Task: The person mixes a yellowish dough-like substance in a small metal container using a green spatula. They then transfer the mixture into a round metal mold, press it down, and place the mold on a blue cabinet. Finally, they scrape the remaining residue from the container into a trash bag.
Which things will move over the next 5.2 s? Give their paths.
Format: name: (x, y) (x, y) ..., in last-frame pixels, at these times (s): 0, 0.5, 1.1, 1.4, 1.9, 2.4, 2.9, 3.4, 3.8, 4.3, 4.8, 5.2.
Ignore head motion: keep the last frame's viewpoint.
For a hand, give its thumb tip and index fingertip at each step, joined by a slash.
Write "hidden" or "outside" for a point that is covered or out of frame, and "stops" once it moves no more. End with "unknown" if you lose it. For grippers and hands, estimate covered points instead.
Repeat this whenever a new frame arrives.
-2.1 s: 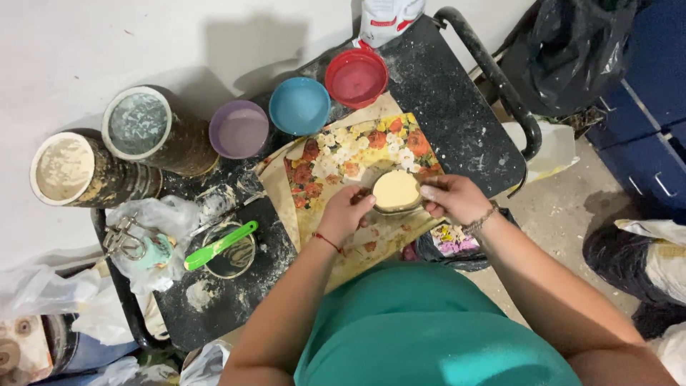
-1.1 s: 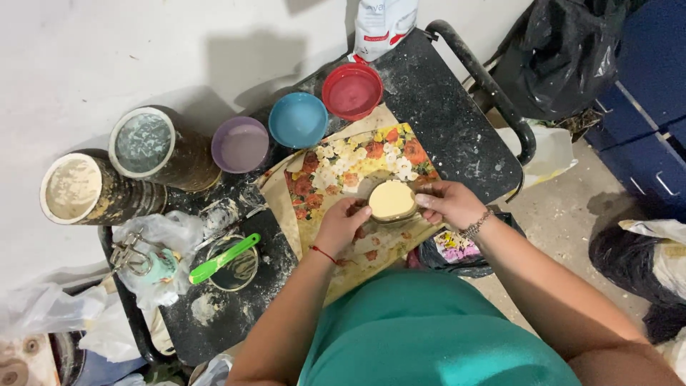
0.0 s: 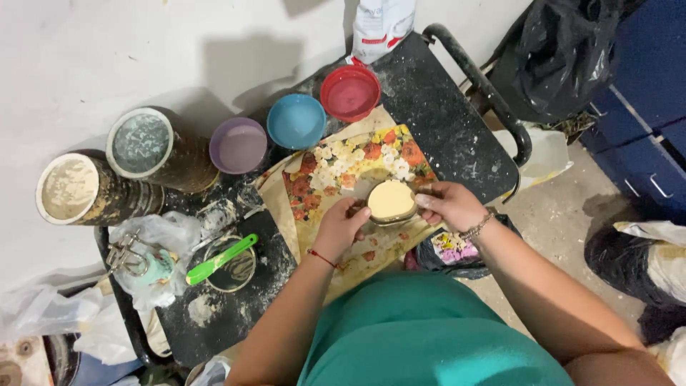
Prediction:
left hand: (370, 209)/(359, 205) (339, 224)/(328, 211) (234, 274)/(195, 260) (262, 273)/(213, 237) (262, 266)/(211, 236) (261, 267)/(215, 235) (263, 270)/(217, 237) (263, 263)/(214, 234) (263, 272)/(215, 236) (365, 208)/(357, 200) (370, 204)/(364, 201) (370, 203)/(364, 203)
right hand: (417, 197)/(418, 192) (406, 185)/(418, 198) (304, 209)/(307, 220) (265, 265)/(242, 257) (273, 271)/(249, 261) (373, 223)/(367, 219) (307, 271)/(309, 259) (277, 267)/(251, 257) (304, 277)/(275, 254) (416, 191)/(419, 185) (416, 194)/(418, 193) (419, 191)/(419, 191)

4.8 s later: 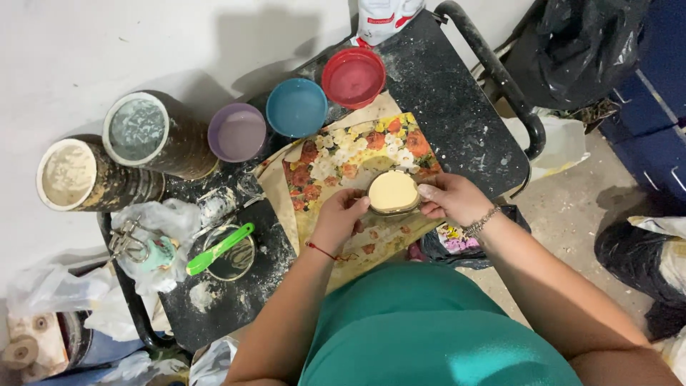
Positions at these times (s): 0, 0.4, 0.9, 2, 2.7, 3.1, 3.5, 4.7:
left hand: (369, 198)/(363, 194) (369, 198)/(363, 196) (371, 199)/(365, 198) (372, 197)/(361, 193) (371, 197)/(365, 196) (370, 197)/(361, 195) (370, 198)/(363, 197) (234, 272)/(199, 259)
right hand: (418, 189)/(420, 187) (420, 186)/(421, 185) (421, 189)/(422, 185) (421, 185)/(424, 189) (420, 185)/(422, 187) (420, 185)/(420, 186) (420, 188)/(422, 188) (314, 197)/(332, 206)

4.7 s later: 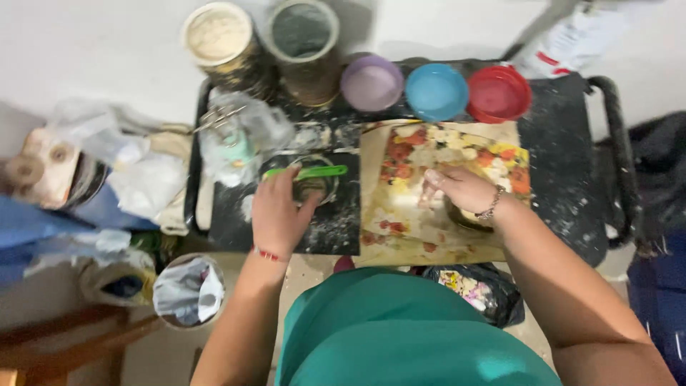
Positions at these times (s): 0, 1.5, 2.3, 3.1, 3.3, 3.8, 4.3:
round metal mold with yellow mixture: (467, 214) (467, 214) (467, 214) (467, 214) (467, 214) (479, 211) (482, 214)
left hand: (319, 197)/(299, 167) (332, 196)/(323, 148) (333, 199)/(319, 146) (388, 208)/(378, 162) (452, 212)/(442, 194) (459, 206)/(446, 199) (460, 209)/(446, 201)
right hand: (422, 171)/(422, 190) (481, 224)/(477, 227) (363, 210)/(336, 191) (518, 197)/(514, 181) (517, 216)/(511, 211) (504, 221)/(500, 219) (510, 222)/(504, 222)

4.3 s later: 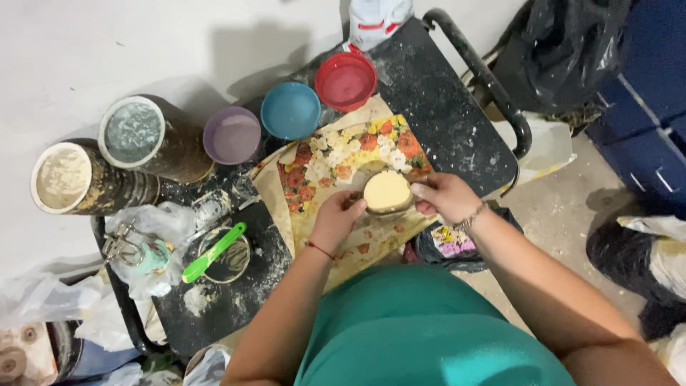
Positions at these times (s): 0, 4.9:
left hand: (366, 200)/(357, 196) (622, 303)/(623, 294)
right hand: (414, 187)/(415, 186) outside

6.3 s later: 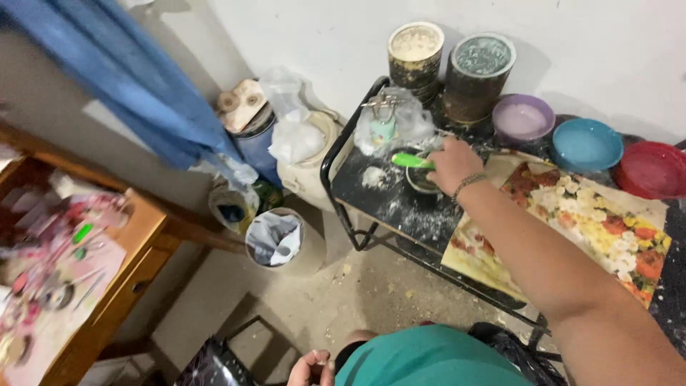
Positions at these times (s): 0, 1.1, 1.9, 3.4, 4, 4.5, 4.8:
small metal mixing container: (423, 176) (453, 196) outside outside outside outside outside
green spatula: (418, 162) (502, 171) outside outside outside outside outside
left hand: (329, 360)/(328, 356) (433, 168)/(442, 170) outside outside outside outside outside
right hand: (429, 173)/(435, 165) (482, 210)/(482, 208) outside outside outside outside outside

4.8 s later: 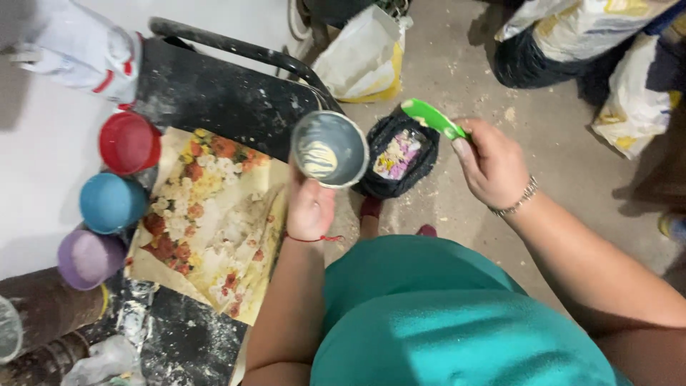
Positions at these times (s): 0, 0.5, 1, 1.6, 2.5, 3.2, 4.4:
small metal mixing container: (329, 149) (383, 167) (403, 160) (417, 151) (423, 138) (444, 136) (396, 118)
green spatula: (437, 120) (393, 186) (425, 168) (439, 145) (426, 165) (477, 106) (442, 147)
left hand: (315, 173)/(298, 142) (364, 142)/(377, 124) (378, 140)/(391, 115) (392, 124)/(402, 106) (403, 120)/(410, 87) (440, 119)/(438, 81) (362, 96)/(376, 83)
right hand: (458, 140)/(454, 128) (423, 189)/(420, 185) (477, 194)/(451, 168) (475, 182)/(462, 157) (460, 198)/(451, 174) (529, 108)/(512, 72) (468, 167)/(458, 150)

